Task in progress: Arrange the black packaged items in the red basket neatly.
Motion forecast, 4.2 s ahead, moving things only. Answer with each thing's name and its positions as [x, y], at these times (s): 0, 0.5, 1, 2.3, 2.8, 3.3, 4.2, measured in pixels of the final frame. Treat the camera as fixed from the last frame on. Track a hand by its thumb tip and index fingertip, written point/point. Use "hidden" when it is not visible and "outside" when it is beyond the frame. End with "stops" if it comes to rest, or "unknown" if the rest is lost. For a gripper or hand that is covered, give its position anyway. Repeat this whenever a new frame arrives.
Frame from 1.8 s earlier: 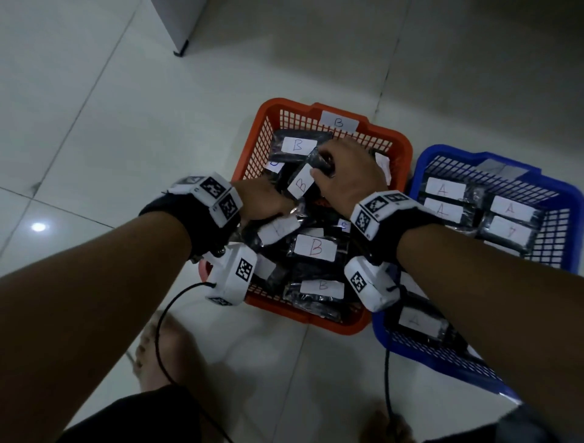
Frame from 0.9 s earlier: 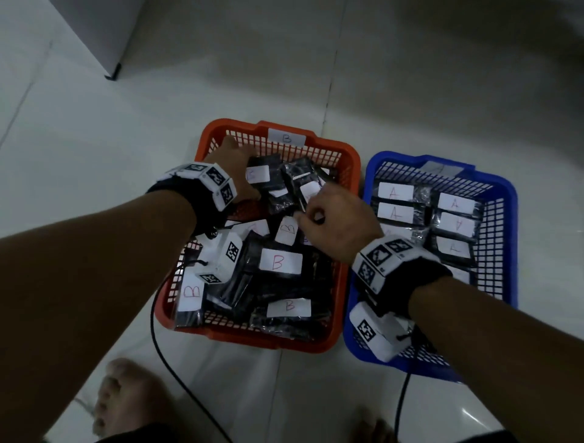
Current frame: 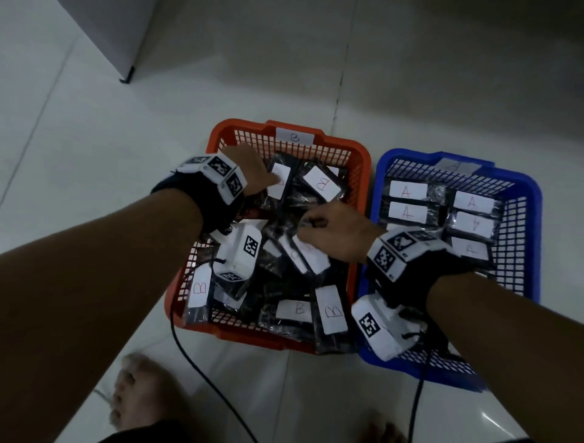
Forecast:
black packet with blue B label: [234, 185] [234, 185] [234, 185] [306, 184] [304, 181] [304, 181] [294, 183]
black packet with white B label: [279, 180] [269, 196] [236, 239] stops
black packet with red B label: [311, 253] [299, 274] stops
black packet with red B label: [321, 183] [309, 189] [321, 181] hidden hidden hidden hidden
left hand: [282, 177]/[255, 189] [267, 202]/[267, 198] [271, 226]/[253, 230] [290, 207]/[291, 193] [280, 212]/[279, 200] [246, 176]/[243, 166] [269, 197]/[275, 174]
right hand: [296, 226]/[304, 241] [315, 193]/[316, 169] [289, 213]/[294, 233] [321, 205]/[311, 203] [321, 199]/[310, 193] [306, 208]/[305, 201] [305, 180]/[308, 178]

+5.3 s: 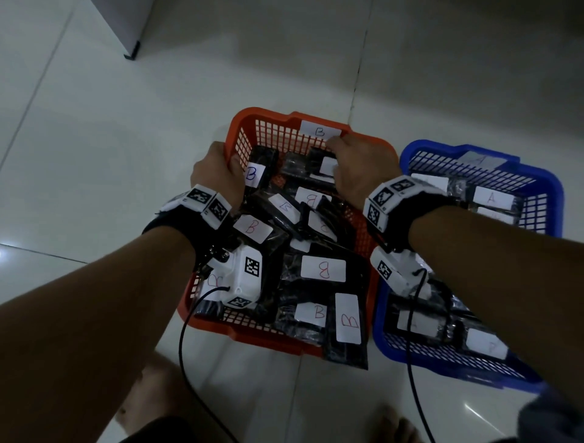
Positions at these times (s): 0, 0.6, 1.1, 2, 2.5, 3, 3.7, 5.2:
black packet with red B label: [328, 166] [334, 167] [334, 167] [334, 167] [334, 167] [334, 167] [334, 167] [293, 174]
black packet with red B label: [311, 198] [307, 195] [310, 198] [360, 171] [356, 169] [326, 195] [335, 189] [335, 189]
black packet with red B label: [321, 226] [321, 226] [321, 226] [321, 226] [340, 220] [308, 215] [296, 211] [303, 235]
left hand: [234, 153]/[226, 153] [236, 154]/[228, 155] [248, 154]/[233, 123] [312, 196]/[294, 193] [332, 215]/[316, 208] [296, 218]/[279, 213] [302, 223]/[298, 197] [235, 170]/[219, 162]
right hand: [337, 168]/[330, 146] [310, 197]/[314, 200] [325, 199]/[334, 202] [358, 171]/[356, 152] [357, 167]/[349, 149] [339, 187]/[327, 182] [352, 182]/[344, 164] [296, 164]/[296, 145]

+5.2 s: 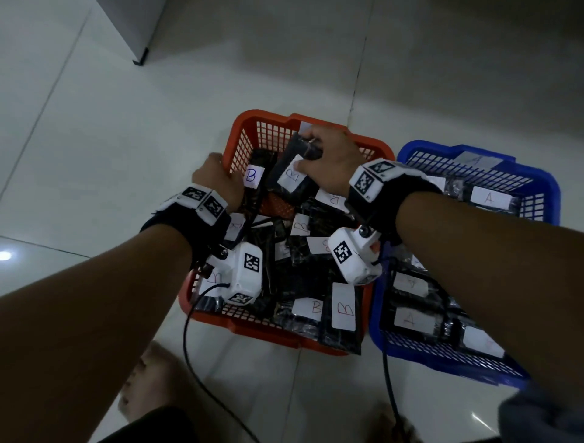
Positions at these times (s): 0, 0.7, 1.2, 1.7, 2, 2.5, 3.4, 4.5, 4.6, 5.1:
black packet with red B label: [292, 174] [279, 189] [281, 201] stops
black packet with red B label: [332, 200] [332, 200] [332, 200] [320, 167] [321, 163] [334, 167] stops
black packet with red B label: hidden hidden hidden hidden hidden hidden hidden [372, 154] [368, 151] [328, 157]
black packet with red B label: hidden hidden hidden hidden hidden hidden hidden [339, 231] [339, 232] [264, 165]
left hand: [236, 170]/[221, 162] [235, 169]/[229, 168] [236, 170]/[230, 169] [236, 170]/[228, 170] [237, 167]/[229, 169] [236, 162]/[231, 172] [256, 173]/[242, 149] [325, 242]/[322, 226] [326, 243]/[322, 229] [256, 178]/[255, 161]
right hand: [295, 163]/[295, 145] [278, 176]/[279, 157] [284, 193]/[283, 176] [320, 175]/[318, 160] [313, 164]/[312, 156] [295, 190]/[300, 181] [317, 183]/[311, 185] [364, 166]/[380, 164] [358, 165]/[374, 161] [320, 153]/[320, 156]

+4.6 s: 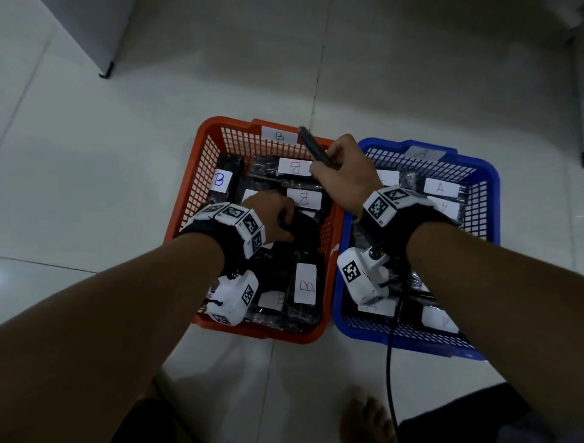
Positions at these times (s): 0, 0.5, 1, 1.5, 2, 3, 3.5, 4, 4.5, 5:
black packet with red B label: [266, 226] [266, 226] [266, 226] [266, 226] [266, 226] [266, 226] [270, 229] [294, 205] [293, 225] hidden
black packet with red B label: [315, 148] [280, 156] [253, 170] [217, 173] [214, 181] [240, 191] stops
black packet with red B label: [303, 227] [227, 167] [222, 159] [206, 154] [219, 154] [220, 174] stops
left hand: [291, 238]/[286, 224] [220, 180]/[217, 163] [213, 143]/[200, 162] [190, 143]/[193, 144] [205, 143]/[209, 147] [197, 171]/[194, 173] [230, 189]/[221, 183] [253, 247]/[231, 228] [246, 251]/[228, 231] [250, 259]/[222, 239]
right hand: [311, 162]/[327, 158] [274, 153]/[279, 156] [257, 170]/[259, 161] [221, 175]/[231, 178] [245, 148]/[239, 162] [250, 184]/[254, 169] [255, 232]/[276, 213] [289, 202]/[288, 193] [304, 213]/[295, 208] [262, 252]/[255, 236]

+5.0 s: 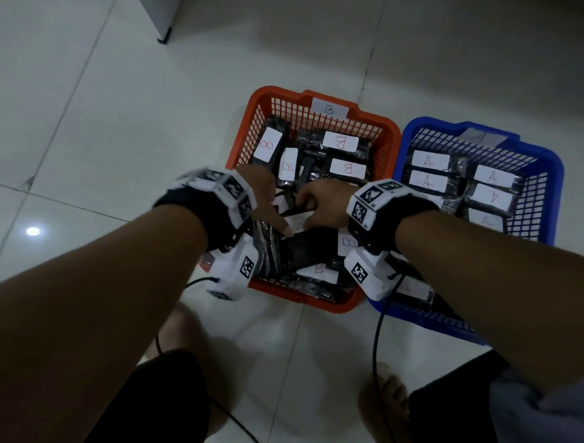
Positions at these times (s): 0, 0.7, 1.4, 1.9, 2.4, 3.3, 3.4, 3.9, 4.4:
black packet with red B label: [347, 242] [347, 242] [347, 242] [347, 242] [347, 242] [346, 218] [344, 206] [347, 193] [346, 195]
black packet with red B label: [297, 222] [323, 165] hidden hidden hidden hidden hidden hidden hidden
black packet with red B label: hidden [272, 171] [290, 154] [306, 177] [309, 171] stops
black packet with red B label: hidden hidden hidden hidden hidden [346, 187] [345, 178] [351, 150] [347, 151]
left hand: [291, 228]/[265, 206] [292, 154]/[287, 157] [293, 134]/[284, 143] [316, 158]/[300, 152] [313, 188]/[304, 157] [315, 222]/[304, 213] [314, 214]/[303, 209] [320, 191]/[329, 189] [329, 194]/[330, 189]
right hand: [302, 223]/[295, 207] [325, 160]/[332, 163] [312, 163]/[315, 176] [355, 136]/[354, 122] [349, 164]/[334, 153] [352, 183]/[351, 174] [343, 182]/[353, 169] [355, 161]/[354, 151] [353, 162]/[350, 152]

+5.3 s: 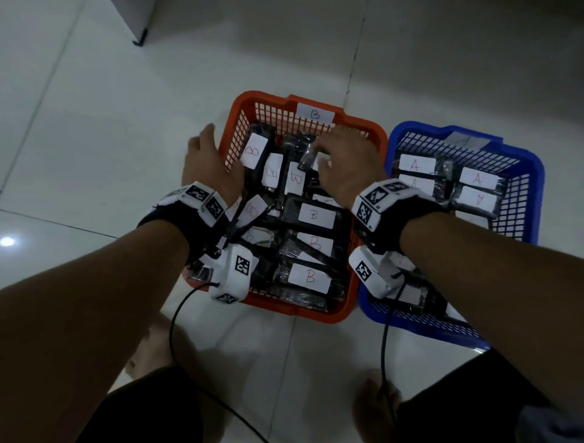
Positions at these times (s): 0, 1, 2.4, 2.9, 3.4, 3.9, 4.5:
black packet with red B label: [295, 178] [281, 160] hidden hidden hidden hidden hidden
black packet with red B label: [318, 160] hidden [318, 172] hidden hidden hidden hidden
black packet with red B label: [250, 211] [250, 211] [255, 213] [273, 191] [323, 166] [323, 172] [323, 172]
black packet with red B label: hidden hidden [228, 199] [246, 202] [265, 205] [270, 177] [273, 172]
left hand: [238, 162]/[214, 132] [229, 163]/[223, 163] [243, 209]/[220, 186] [263, 198]/[251, 189] [271, 172]/[274, 166] [272, 200]/[252, 192] [250, 228]/[269, 203]
right hand: [319, 158]/[312, 148] [262, 168]/[288, 154] [259, 219]/[262, 193] [273, 201]/[279, 191] [338, 152]/[337, 143] [294, 223]/[303, 224] [300, 231]/[311, 223]

